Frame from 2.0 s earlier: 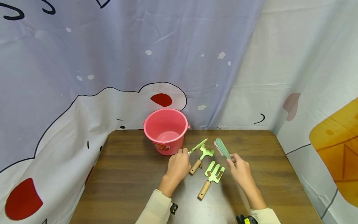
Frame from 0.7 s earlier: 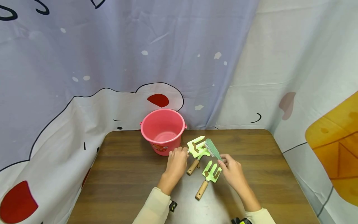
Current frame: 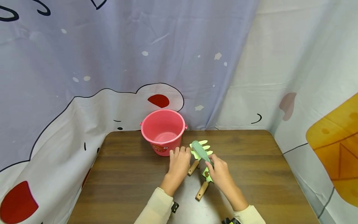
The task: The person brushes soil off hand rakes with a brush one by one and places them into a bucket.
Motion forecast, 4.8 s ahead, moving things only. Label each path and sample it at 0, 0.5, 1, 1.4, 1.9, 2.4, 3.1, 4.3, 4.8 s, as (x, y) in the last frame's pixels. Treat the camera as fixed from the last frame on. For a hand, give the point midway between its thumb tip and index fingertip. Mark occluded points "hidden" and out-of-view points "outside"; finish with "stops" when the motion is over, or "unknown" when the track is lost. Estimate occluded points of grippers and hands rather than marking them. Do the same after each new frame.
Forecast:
green scrub brush: (202, 154) (204, 152) (213, 150) (216, 148) (204, 151) (201, 153) (208, 151) (201, 153) (198, 154)
right hand: (207, 159) (208, 158) (216, 156) (219, 154) (208, 158) (205, 160) (212, 157) (206, 159) (203, 160)

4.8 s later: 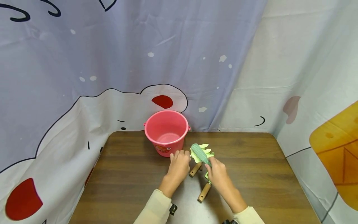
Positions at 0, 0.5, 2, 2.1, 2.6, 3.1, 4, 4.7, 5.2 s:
green scrub brush: (201, 155) (210, 152) (210, 151) (210, 151) (217, 153) (223, 154) (234, 159) (236, 160) (237, 161)
green three-pronged hand fork with wooden handle: (192, 154) (194, 154) (193, 154) (193, 154) (193, 155) (189, 151) (167, 131) (167, 131) (168, 134)
left hand: (188, 158) (187, 158) (188, 158) (187, 158) (187, 158) (184, 154) (162, 139) (162, 136) (165, 136)
right hand: (206, 162) (215, 158) (215, 157) (215, 158) (221, 158) (227, 160) (239, 164) (241, 166) (242, 167)

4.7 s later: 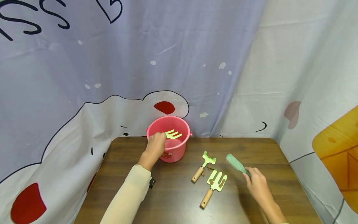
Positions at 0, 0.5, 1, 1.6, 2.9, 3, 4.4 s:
green scrub brush: (238, 165) (239, 165) (239, 170) (239, 172) (243, 169) stops
green three-pronged hand fork with wooden handle: (168, 136) (169, 138) (172, 140) (172, 143) stops
left hand: (164, 140) (167, 141) (169, 141) (169, 143) (174, 132) (175, 133) (197, 166)
right hand: (243, 170) (244, 172) (244, 176) (245, 179) stops

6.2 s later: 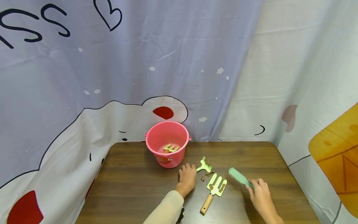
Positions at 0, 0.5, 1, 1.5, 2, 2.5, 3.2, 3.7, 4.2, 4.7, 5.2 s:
green scrub brush: (240, 177) (240, 178) (239, 178) (237, 176) (229, 170) (222, 165) (214, 161) (211, 159) (211, 161) (213, 160) (217, 159)
small green hand rake with wooden handle: (199, 169) (197, 169) (195, 167) (195, 167) (196, 166) (196, 166) (197, 163) stops
left hand: (192, 170) (190, 169) (189, 169) (189, 167) (190, 169) (190, 167) (189, 166) (190, 163) stops
right hand: (246, 183) (246, 184) (245, 184) (243, 181) (235, 175) (228, 170) (220, 165) (217, 163) (217, 166) (219, 166) (224, 164)

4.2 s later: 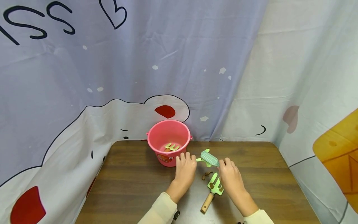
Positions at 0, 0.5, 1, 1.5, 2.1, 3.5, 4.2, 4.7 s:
green scrub brush: (212, 160) (214, 159) (218, 158) (219, 158) (210, 163) (223, 157) (214, 161) (209, 163)
right hand: (218, 165) (221, 165) (225, 164) (225, 164) (216, 168) (229, 163) (220, 166) (215, 168)

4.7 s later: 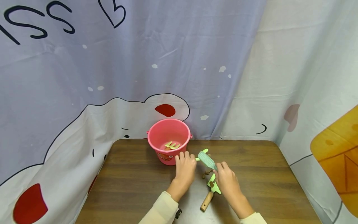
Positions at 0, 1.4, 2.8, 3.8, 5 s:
green scrub brush: (209, 162) (218, 157) (212, 161) (221, 159) (212, 159)
right hand: (214, 167) (224, 164) (218, 167) (226, 164) (219, 165)

